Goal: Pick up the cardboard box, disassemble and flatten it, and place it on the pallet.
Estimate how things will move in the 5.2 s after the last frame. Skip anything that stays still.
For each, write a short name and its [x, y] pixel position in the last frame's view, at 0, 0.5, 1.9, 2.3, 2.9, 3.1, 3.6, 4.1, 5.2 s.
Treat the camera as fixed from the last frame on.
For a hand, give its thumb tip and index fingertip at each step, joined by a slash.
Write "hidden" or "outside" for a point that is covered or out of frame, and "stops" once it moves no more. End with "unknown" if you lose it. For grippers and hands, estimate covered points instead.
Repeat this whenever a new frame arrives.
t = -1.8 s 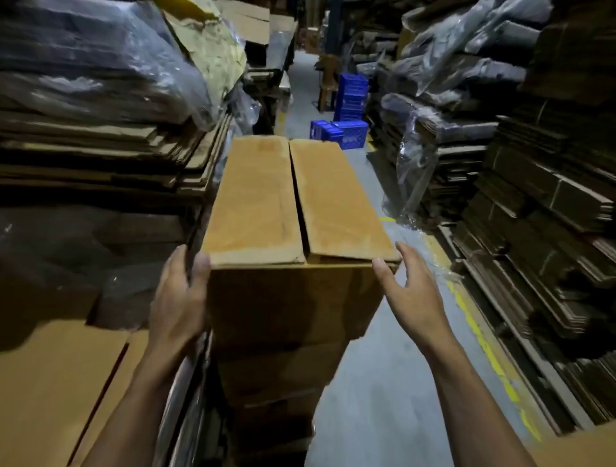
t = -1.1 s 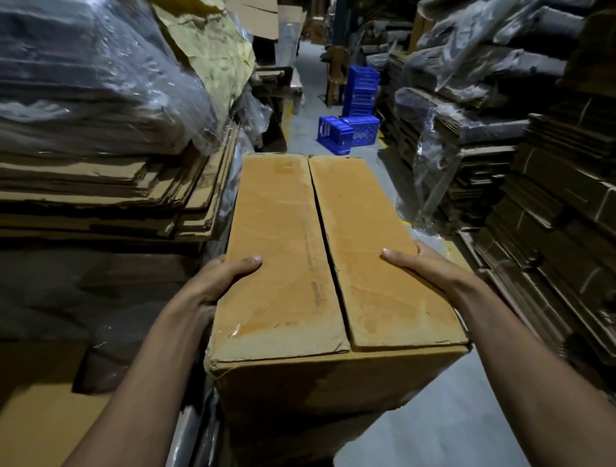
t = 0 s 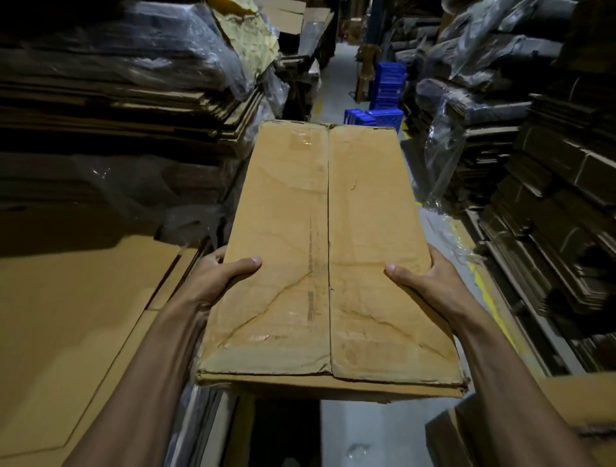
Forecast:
boAt cardboard box: [329, 260] [335, 450] outside outside outside outside outside outside outside
left hand: [259, 262]/[255, 256] [226, 458]/[236, 396] outside outside outside outside outside outside outside
right hand: [385, 268]/[400, 247] outside outside outside outside outside outside outside outside

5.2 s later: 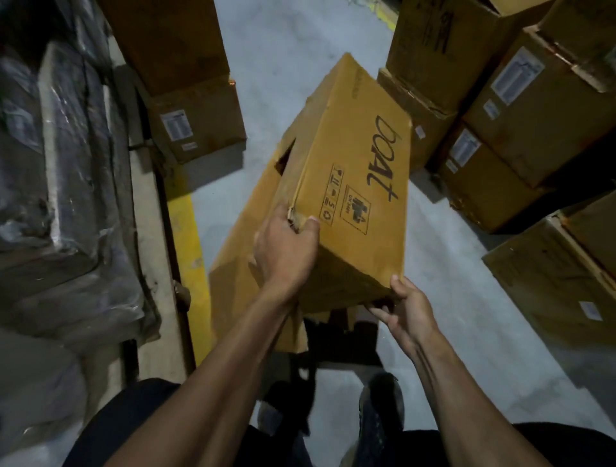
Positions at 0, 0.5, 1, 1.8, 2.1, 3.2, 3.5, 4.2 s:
boAt cardboard box: [327, 197] [310, 248] [309, 235] [308, 243] [325, 254] [337, 262] [334, 270] [330, 275]
left hand: [309, 212]/[283, 193] [359, 320]/[350, 287] [314, 328]/[301, 304] [268, 265]/[244, 235] [264, 279]/[258, 260] [258, 286]/[248, 284] [259, 285]/[248, 282] [262, 267]/[255, 251]
right hand: [393, 280]/[381, 273] [383, 258]/[386, 266] [373, 296]/[404, 267] [366, 284]/[391, 262] [363, 297]/[391, 276] [406, 281]/[424, 278] [396, 287]/[417, 277] [400, 284]/[412, 263]

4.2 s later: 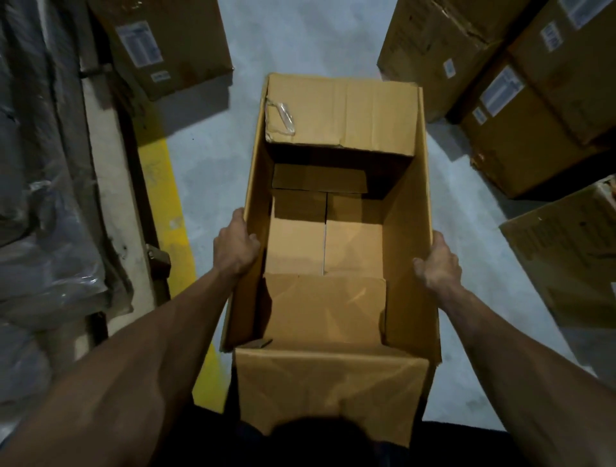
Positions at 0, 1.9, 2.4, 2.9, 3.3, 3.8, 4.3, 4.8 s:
boAt cardboard box: [332, 246] [327, 211] [324, 223] [324, 236] [331, 235] [336, 197] [337, 180] [330, 171]
left hand: [251, 234]/[243, 214] [332, 117]/[327, 85] [335, 123]/[327, 94] [257, 222]/[230, 183] [241, 267]/[233, 266] [225, 226]/[223, 227] [313, 245]/[302, 201] [377, 311]/[355, 284]
right hand: [414, 258]/[430, 234] [403, 265]/[423, 241] [406, 265]/[423, 244] [411, 271]/[425, 245] [408, 293]/[418, 272] [455, 250]/[450, 230] [495, 261]/[493, 230] [501, 243]/[507, 201]

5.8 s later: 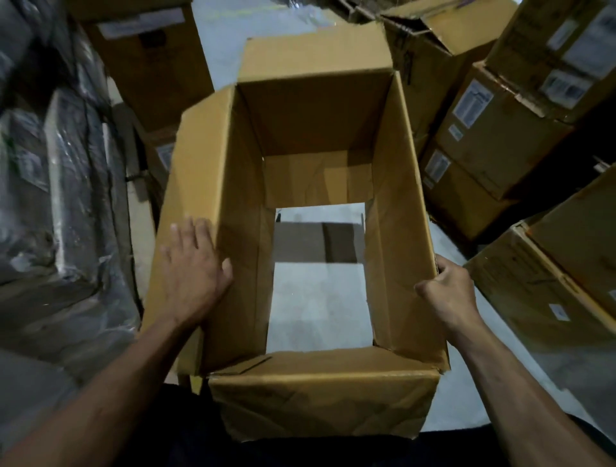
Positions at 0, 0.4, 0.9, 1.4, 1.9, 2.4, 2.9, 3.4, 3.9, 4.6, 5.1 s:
boAt cardboard box: [308, 231] [332, 240] [373, 271] [419, 253] [335, 201] [304, 192] [323, 190] [303, 240] [297, 254] [293, 216] [266, 93]
left hand: [229, 261]/[199, 223] [233, 259]/[230, 249] [306, 319]/[296, 291] [368, 313]/[364, 285] [319, 253]/[311, 252] [288, 189]/[280, 189] [297, 167]/[294, 179] [281, 295]/[278, 310] [275, 313]/[278, 318] [231, 277]/[226, 283] [114, 184]/[118, 204]
right hand: [415, 279]/[418, 252] [444, 278]/[444, 252] [433, 255]/[433, 245] [433, 247]/[435, 238] [342, 228]/[362, 190] [404, 276]/[446, 294] [409, 270]/[421, 282] [384, 292]/[399, 296] [376, 296]/[394, 281] [375, 264]/[375, 256] [421, 139]/[418, 132]

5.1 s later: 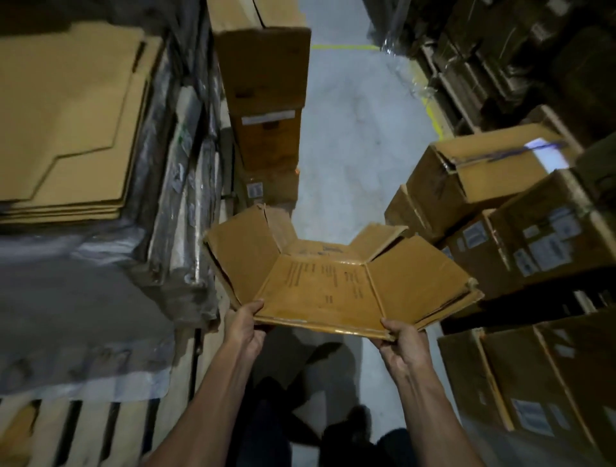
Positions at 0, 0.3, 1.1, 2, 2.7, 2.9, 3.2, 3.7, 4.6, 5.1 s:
boAt cardboard box: [327, 274] [324, 261] [292, 169] outside outside outside outside outside [55, 133] [55, 133]
Crompton cardboard box: [262, 53] [262, 53] [262, 53] [262, 53] [262, 53] [262, 53] [262, 53] [262, 53] [262, 47] [256, 89]
left hand: [265, 304]/[257, 298] [284, 326]/[271, 315] [364, 416]/[347, 412] outside [41, 127]/[45, 131] [53, 127]/[59, 129] [74, 119]/[80, 127] [83, 98]/[92, 103] outside outside
right hand: [377, 325]/[385, 309] [418, 325]/[417, 305] outside/[553, 275] outside [99, 55]/[100, 61] [111, 70]/[116, 72] [103, 57]/[108, 63] [109, 48]/[114, 54] outside outside

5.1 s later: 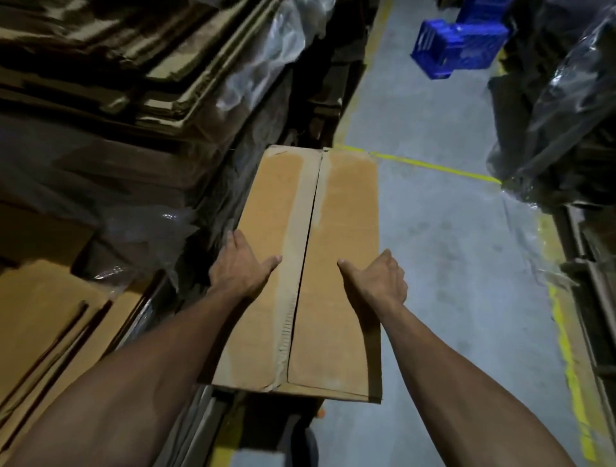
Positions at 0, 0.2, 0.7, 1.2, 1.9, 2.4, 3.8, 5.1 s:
Crompton cardboard box: [306, 274] [304, 277] [305, 308] outside outside outside outside outside
left hand: [280, 252]/[235, 229] [280, 255]/[232, 227] [278, 282]/[224, 245] outside/[140, 451] unknown
right hand: [341, 257]/[386, 255] [340, 259]/[376, 255] [350, 292]/[387, 292] outside unknown

